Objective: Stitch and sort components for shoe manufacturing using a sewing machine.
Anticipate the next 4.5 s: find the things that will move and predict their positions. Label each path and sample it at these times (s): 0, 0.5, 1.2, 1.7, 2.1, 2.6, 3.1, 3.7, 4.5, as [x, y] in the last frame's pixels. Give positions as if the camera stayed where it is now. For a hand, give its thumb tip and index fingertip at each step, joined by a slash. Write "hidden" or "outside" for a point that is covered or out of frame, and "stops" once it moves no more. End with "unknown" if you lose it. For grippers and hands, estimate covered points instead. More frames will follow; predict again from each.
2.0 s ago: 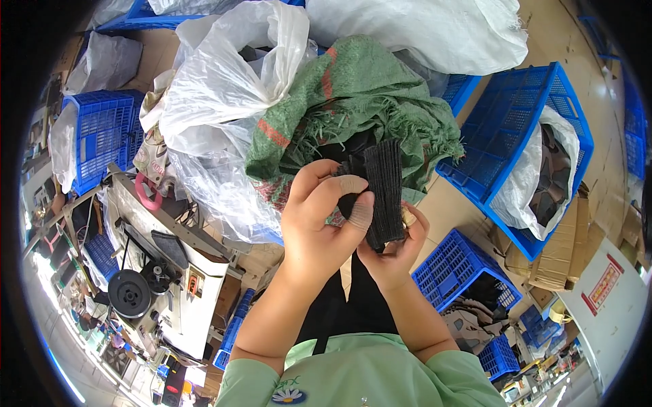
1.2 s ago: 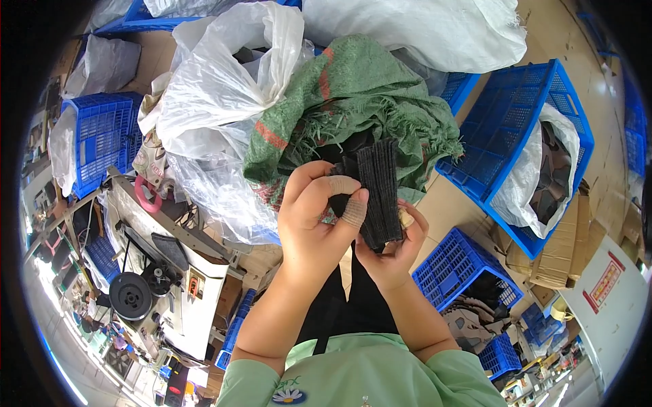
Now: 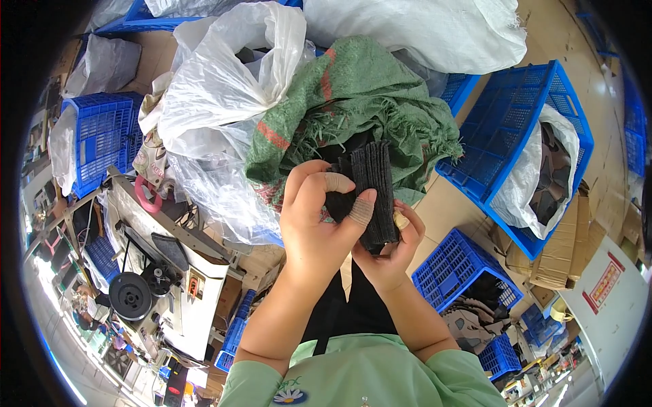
thick stack of black fabric pieces: [371, 194] [373, 196] [316, 250] [340, 259] [322, 250] [344, 234] [324, 225] [325, 224] [330, 233]
green woven sack: [349, 117] [349, 117] [349, 117] [349, 117] [362, 135] [347, 124] [361, 124] stops
left hand: [362, 196]/[342, 188] [366, 198]/[343, 188] [277, 267]/[283, 188] [320, 237]/[329, 192] [295, 211]/[294, 189] [311, 178]/[339, 175] [281, 174]/[319, 171] [283, 174]/[318, 168] [269, 197]/[349, 181]
right hand: [356, 238]/[396, 214] [357, 237]/[396, 215] [331, 282]/[354, 248] [384, 200]/[385, 192] [346, 136]/[338, 126] [335, 116]/[327, 108] [328, 142]/[333, 127] [355, 142]/[372, 127] [394, 208]/[380, 202]

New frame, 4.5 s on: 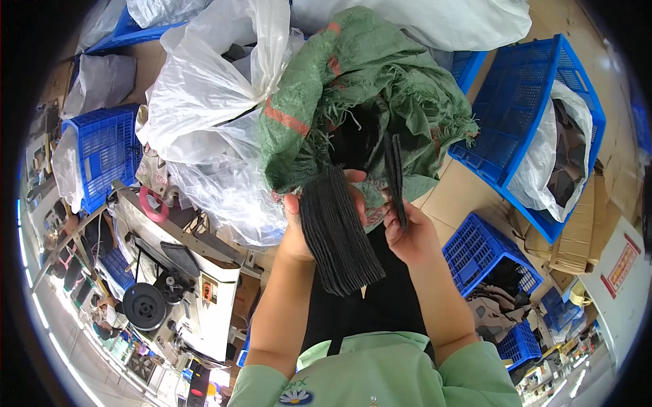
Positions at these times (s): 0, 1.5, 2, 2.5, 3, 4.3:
thick stack of black fabric pieces: [337, 232] [335, 226] [326, 228] [324, 236] [325, 233] [323, 229]
few black fabric pieces: [394, 181] [368, 219] hidden hidden hidden hidden
left hand: [268, 200]/[356, 174] [262, 216]/[342, 175] [257, 215]/[339, 182] [258, 221]/[340, 189] [257, 214]/[341, 188] [253, 208]/[335, 182]
right hand: [406, 199]/[392, 193] [383, 231]/[375, 217] [365, 219]/[364, 217] [363, 148]/[372, 125] [367, 142]/[370, 111] [348, 155]/[345, 145]

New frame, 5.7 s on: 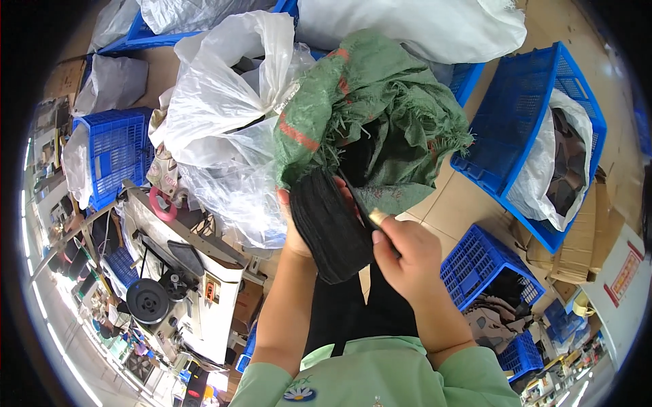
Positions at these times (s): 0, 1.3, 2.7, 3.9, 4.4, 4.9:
thick stack of black fabric pieces: [329, 226] [296, 209] [304, 207] [298, 198] stops
thin stack of black fabric pieces: hidden hidden hidden [238, 271] [232, 284] [211, 341]
left hand: [265, 193]/[337, 181] [254, 190]/[272, 189] [259, 213]/[282, 196] [258, 263]/[264, 238] [249, 283]/[247, 253] [232, 337]/[227, 329]
right hand: [380, 233]/[379, 215] [312, 185]/[315, 174] [319, 225]/[324, 201] [275, 273]/[276, 240] [264, 286]/[260, 252] [259, 326]/[242, 305]

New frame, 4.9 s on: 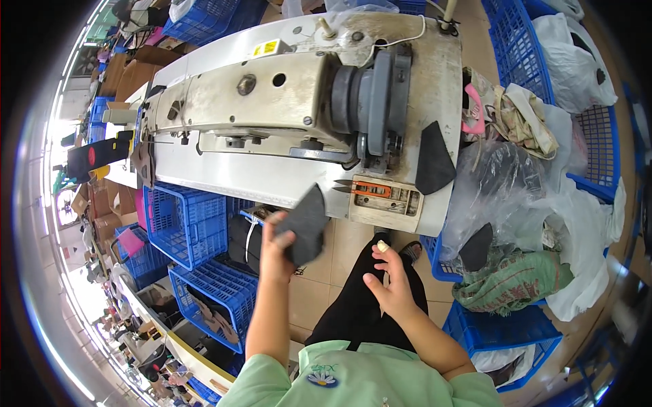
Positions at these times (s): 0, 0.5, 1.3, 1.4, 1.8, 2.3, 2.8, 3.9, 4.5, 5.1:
thick stack of black fabric pieces: [476, 247] [476, 247] [469, 243] [469, 246] [468, 292] [472, 260] hidden [483, 283] stops
thin stack of black fabric pieces: [303, 227] [286, 174] [289, 171] [289, 171] [289, 171] [289, 171] [289, 171] [289, 171] [289, 171] hidden
clear plastic bag: [494, 193] [494, 193] [494, 193] [494, 193] [489, 203] [500, 188] [484, 239] [487, 403] outside outside
left hand: [295, 236]/[286, 213] [277, 172]/[271, 152] [417, 277]/[418, 254] [437, 262]/[431, 240] [450, 238]/[447, 238] [490, 144]/[504, 148] [428, 210]/[441, 212] [370, 333]/[384, 294] outside outside
right hand: [366, 277]/[382, 245] [374, 254]/[383, 231] [461, 250]/[481, 247] [458, 253]/[479, 251] [460, 295]/[473, 294] [462, 269]/[485, 262] [499, 270]/[509, 254] outside outside outside

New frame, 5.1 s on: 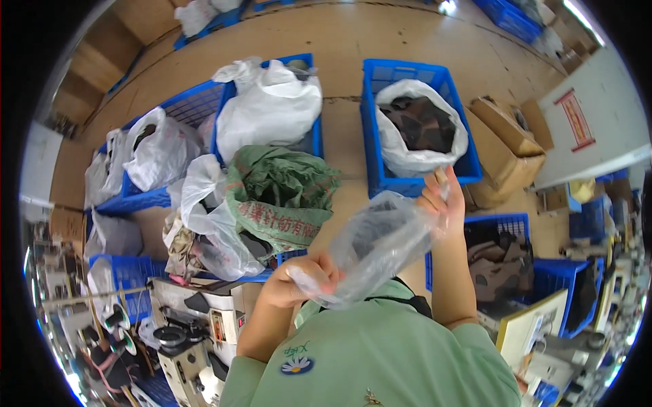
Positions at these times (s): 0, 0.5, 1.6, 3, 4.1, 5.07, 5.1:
clear plastic bag: [369, 247] [354, 240] [367, 242] [387, 239] [405, 174] [311, 102] [309, 96]
left hand: [298, 288]/[321, 286] [368, 210]/[384, 223] [392, 224]/[392, 221] [402, 229]/[415, 203] [360, 201]/[356, 182] [299, 78]/[307, 88] [297, 74]/[305, 84]
right hand: [452, 168]/[443, 181] [361, 209]/[360, 210] [389, 209]/[385, 200] [405, 230]/[395, 198] [453, 137]/[458, 140] [329, 116]/[317, 111] [329, 112]/[317, 107]

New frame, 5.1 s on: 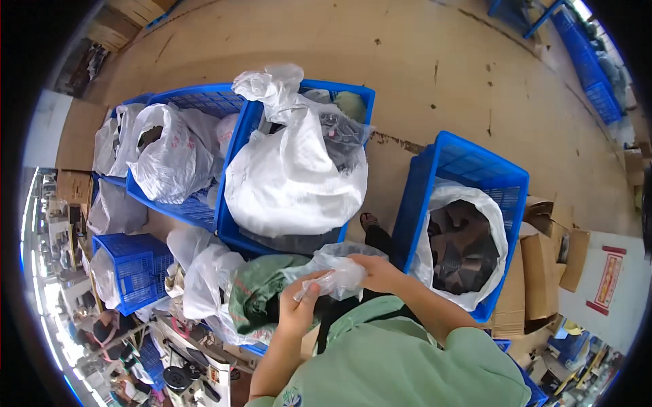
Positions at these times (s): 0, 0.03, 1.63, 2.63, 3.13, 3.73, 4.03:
clear plastic bag: [336, 271] [336, 258] [418, 180] [316, 189] hidden hidden hidden
white woven sack: [295, 175] [295, 175] [299, 169] [298, 164] [300, 161] [299, 168] [300, 171]
left hand: [321, 287]/[332, 279] [321, 273]/[332, 266] [302, 189]/[291, 172] [303, 171]/[295, 167] [312, 164]/[306, 155] [321, 165]/[320, 161] [332, 171]/[324, 163]
right hand: [354, 284]/[343, 260] [356, 275]/[345, 252] [445, 173]/[434, 168] [320, 207]/[320, 212] [309, 195]/[307, 196] [317, 187]/[310, 186] [367, 155]/[363, 153]

